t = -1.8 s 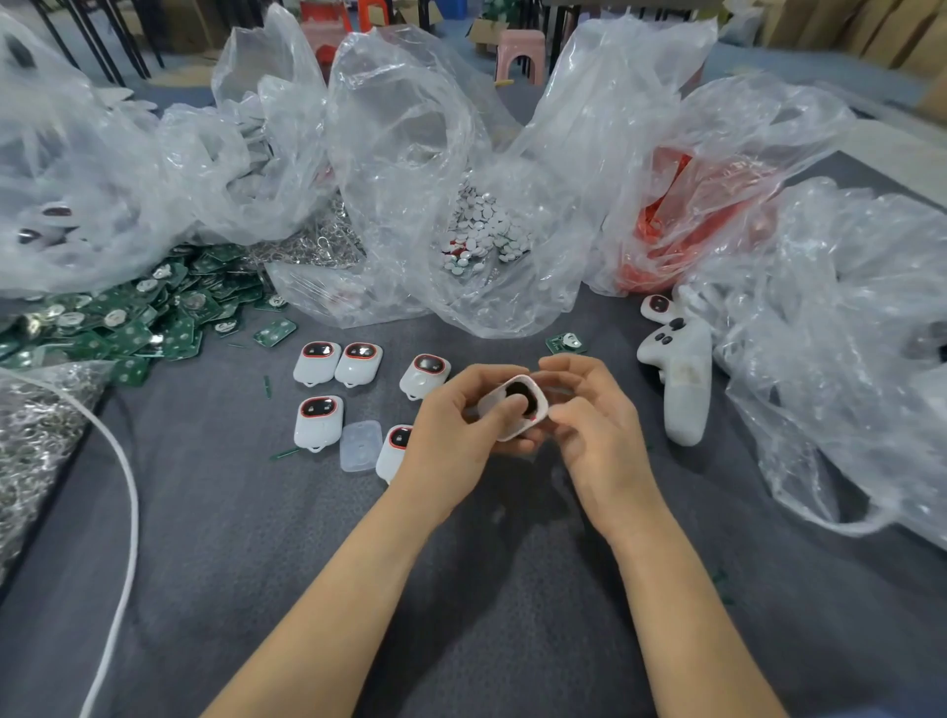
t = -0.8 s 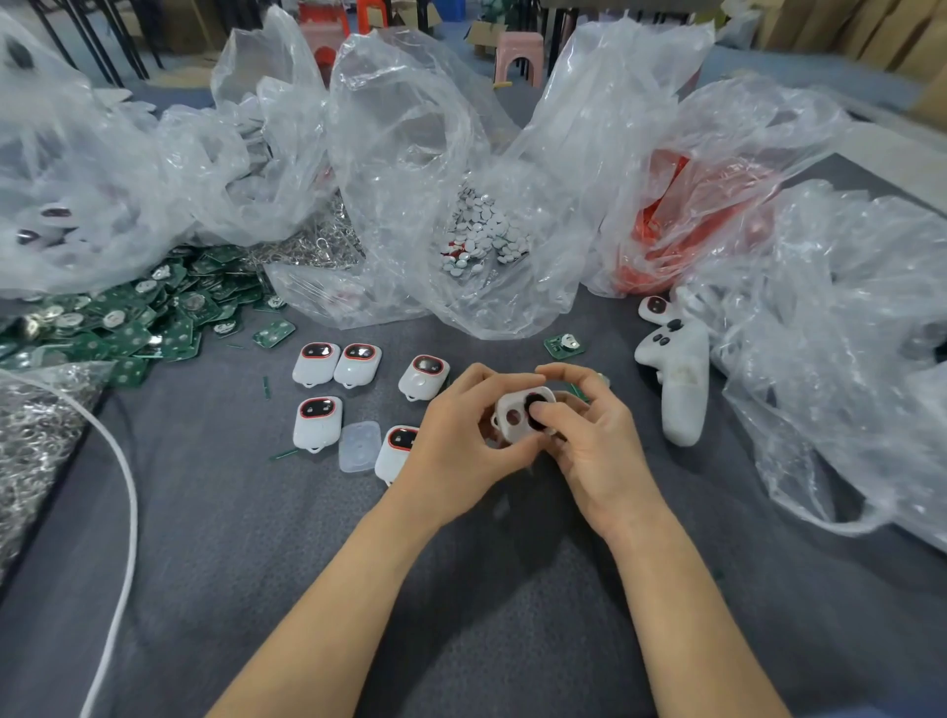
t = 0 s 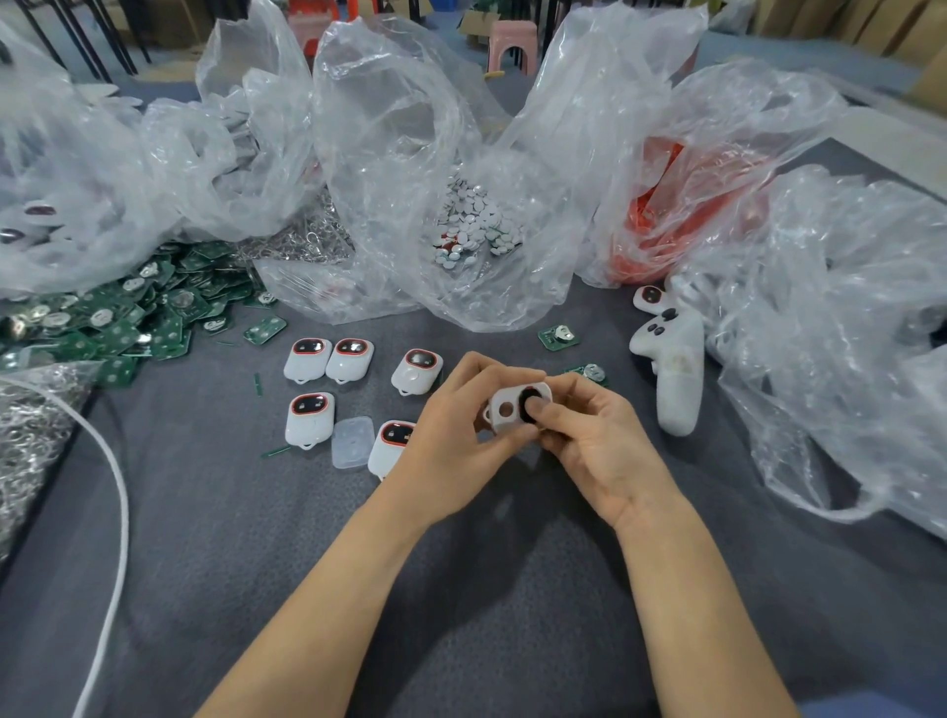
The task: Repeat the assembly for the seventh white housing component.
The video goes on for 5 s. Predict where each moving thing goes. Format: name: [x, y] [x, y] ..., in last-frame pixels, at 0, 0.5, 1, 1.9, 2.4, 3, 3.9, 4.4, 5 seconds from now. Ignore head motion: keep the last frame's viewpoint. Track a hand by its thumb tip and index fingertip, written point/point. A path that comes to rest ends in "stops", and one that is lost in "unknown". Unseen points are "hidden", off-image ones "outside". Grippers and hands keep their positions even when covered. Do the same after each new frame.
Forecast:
white plastic housing shell: [518, 407] [501, 408] [510, 396] [522, 397] [518, 396] [509, 386] [512, 375] [502, 381] [500, 376]
small round button: hidden hidden hidden hidden hidden hidden [489, 244] [546, 379] [559, 378]
left hand: [534, 423]/[545, 374] [505, 402]/[511, 390] [512, 398]/[511, 387] [518, 399]/[527, 362] [520, 395]/[528, 357] [507, 390]/[511, 356] [507, 382]/[511, 348] [495, 375]/[478, 365] [495, 388]/[489, 363]
right hand: [522, 408]/[525, 397] [510, 419]/[502, 389] [526, 410]/[514, 387] [539, 378]/[539, 354] [542, 371]/[535, 366] [498, 250]/[481, 249] [484, 253]/[486, 246] [543, 382]/[547, 365] [557, 379]/[559, 370]

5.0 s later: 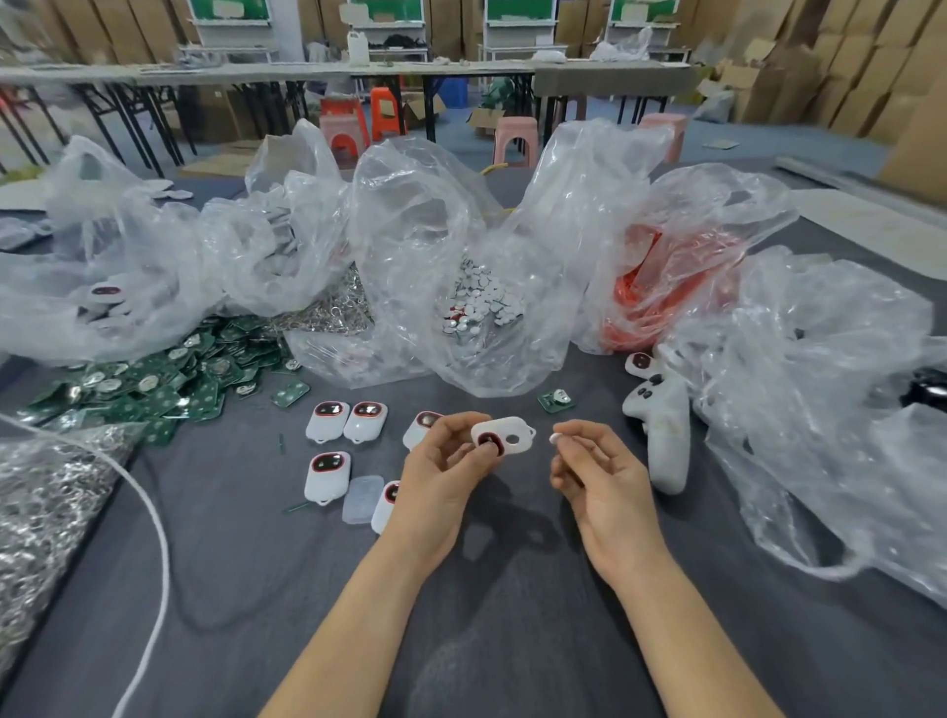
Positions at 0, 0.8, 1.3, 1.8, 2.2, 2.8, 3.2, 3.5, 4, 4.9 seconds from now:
white plastic housing shell: [502, 437] [528, 450] [540, 453] [548, 458] [527, 483] [503, 487] [506, 486] [506, 486] [509, 494] [501, 495]
translucent silicone insert: [363, 499] [363, 499] [363, 499] [363, 499] [363, 499] [351, 465] [532, 447] [512, 444] [508, 483] [499, 490]
left hand: [497, 448]/[492, 425] [505, 471]/[527, 460] [512, 477]/[535, 464] [523, 481]/[548, 468] [473, 494]/[492, 477] [364, 463]/[345, 467] [520, 448]/[513, 461] [487, 436]/[496, 452] [513, 521]/[497, 470] [515, 502]/[490, 481]
right hand: [554, 440]/[554, 432] [541, 450]/[538, 443] [550, 445]/[566, 426] [555, 451]/[558, 430] [536, 469]/[528, 455] [517, 475]/[513, 456] [543, 434]/[544, 424] [532, 445]/[531, 435] [528, 465]/[518, 458] [514, 480]/[511, 477]

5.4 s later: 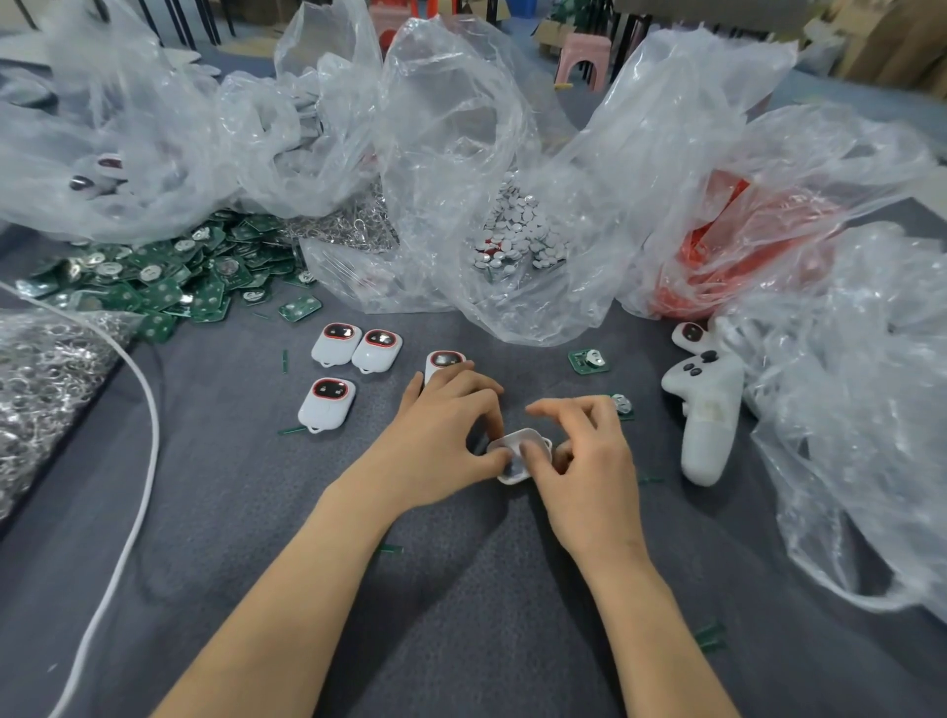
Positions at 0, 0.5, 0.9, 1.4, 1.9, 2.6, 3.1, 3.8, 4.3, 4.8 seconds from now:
green circuit board with coin battery: [300, 308] [300, 308] [300, 308] [326, 291] [521, 410] [561, 414] [548, 433] [536, 436] [532, 449] [535, 449]
left hand: [506, 450]/[497, 440] [513, 435]/[499, 425] [275, 316]/[283, 282] [326, 301]/[319, 273] [500, 413]/[500, 416] [511, 480]/[510, 430] [478, 428]/[467, 422] [543, 496]/[521, 425] [537, 478]/[518, 433] [537, 474]/[514, 443]
right hand: [523, 439]/[524, 410] [525, 433]/[524, 430] [526, 435]/[523, 436] [522, 436]/[525, 441] [544, 416]/[537, 412] [565, 417]/[573, 395] [543, 431]/[545, 414] [551, 423]/[553, 426] [545, 427]/[544, 430] [553, 427]/[549, 428]

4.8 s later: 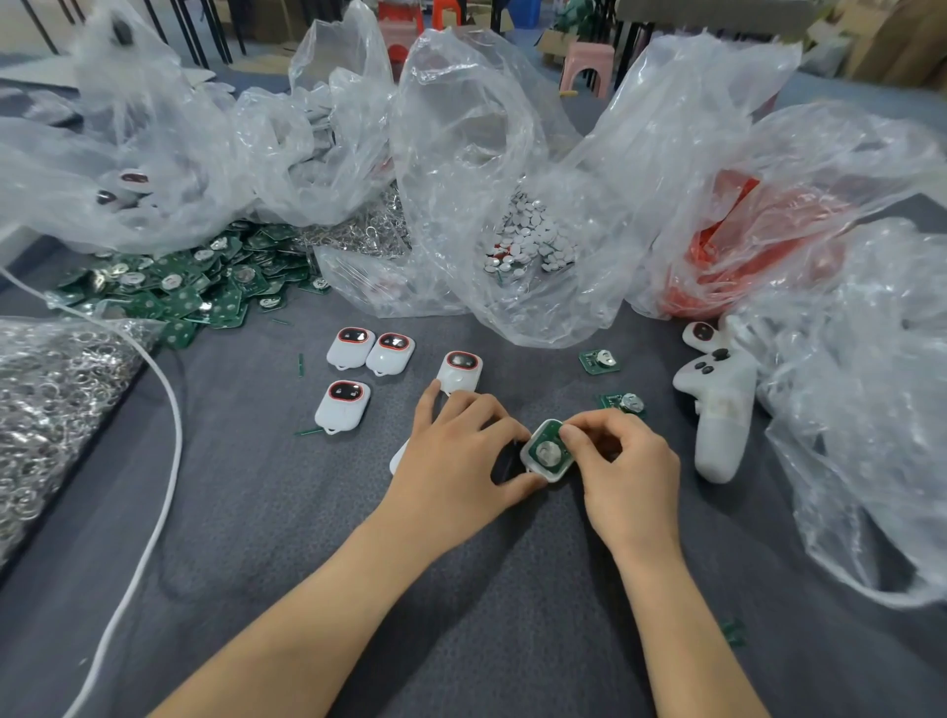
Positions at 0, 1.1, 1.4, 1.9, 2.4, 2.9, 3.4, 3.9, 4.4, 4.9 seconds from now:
white plastic housing shell: [547, 453] [550, 452] [549, 452] [554, 450] [556, 449] [553, 446] [521, 430] [524, 431] [522, 422] [529, 411]
green circuit board with coin battery: [549, 449] [551, 448] [550, 446] [554, 445] [556, 444] [551, 438] [521, 429] [523, 428] [522, 416] [529, 411]
left hand: [551, 472]/[528, 443] [542, 476]/[539, 429] [543, 473]/[539, 448] [543, 477]/[532, 460] [537, 478]/[540, 462] [539, 481]/[548, 456] [462, 391]/[471, 374] [457, 379]/[464, 370] [503, 416]/[525, 405] [513, 408]/[517, 398]
right hand: [566, 427]/[562, 427] [563, 423]/[563, 424] [563, 424]/[565, 429] [561, 422]/[568, 408] [560, 422]/[564, 426] [562, 415]/[555, 412] [505, 448]/[512, 411] [520, 431]/[541, 410] [515, 436]/[521, 411] [532, 410]/[540, 395]

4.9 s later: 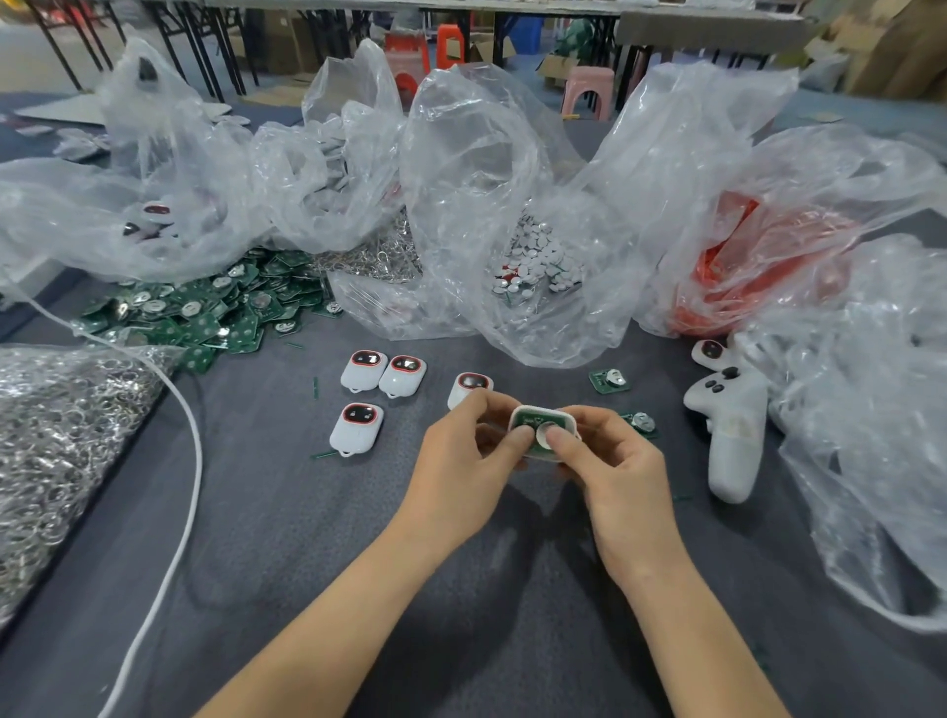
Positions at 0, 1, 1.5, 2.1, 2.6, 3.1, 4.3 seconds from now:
white plastic housing shell: [542, 432] [546, 446] [543, 438] [545, 428] [539, 462] [545, 446] [544, 455]
green circuit board with coin battery: [542, 432] [546, 446] [543, 438] [545, 428] [539, 461] [545, 443] [544, 452]
left hand: [526, 429]/[529, 419] [532, 438]/[547, 430] [528, 446]/[546, 411] [522, 429]/[534, 412] [519, 443]/[540, 436] [537, 448]/[549, 425] [547, 468]/[558, 434]
right hand: [545, 431]/[552, 416] [548, 442]/[553, 423] [548, 434]/[557, 417] [545, 437]/[563, 426] [538, 446]/[534, 446] [548, 437]/[543, 437] [545, 442]/[542, 457]

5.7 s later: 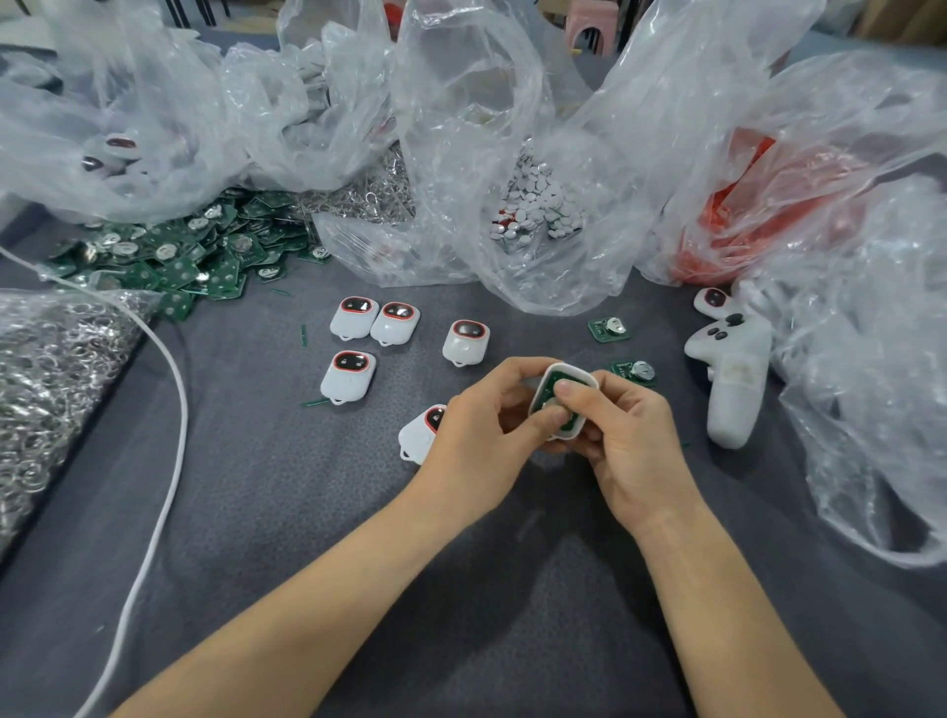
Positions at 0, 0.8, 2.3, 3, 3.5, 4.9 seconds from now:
white plastic housing shell: [562, 400] [546, 403] [542, 408] [539, 411] [535, 407] [535, 399]
green circuit board with coin battery: [561, 400] [546, 405] [541, 406] [537, 410] [535, 407] [537, 396]
left hand: [563, 410]/[574, 368] [529, 382]/[544, 381] [540, 411]/[540, 397] [535, 418]/[541, 395] [520, 396]/[540, 383] [526, 404]/[531, 398]
right hand: [553, 387]/[555, 398] [545, 391]/[543, 382] [538, 392]/[536, 392] [530, 399]/[526, 395] [537, 393]/[526, 386] [532, 402]/[541, 378]

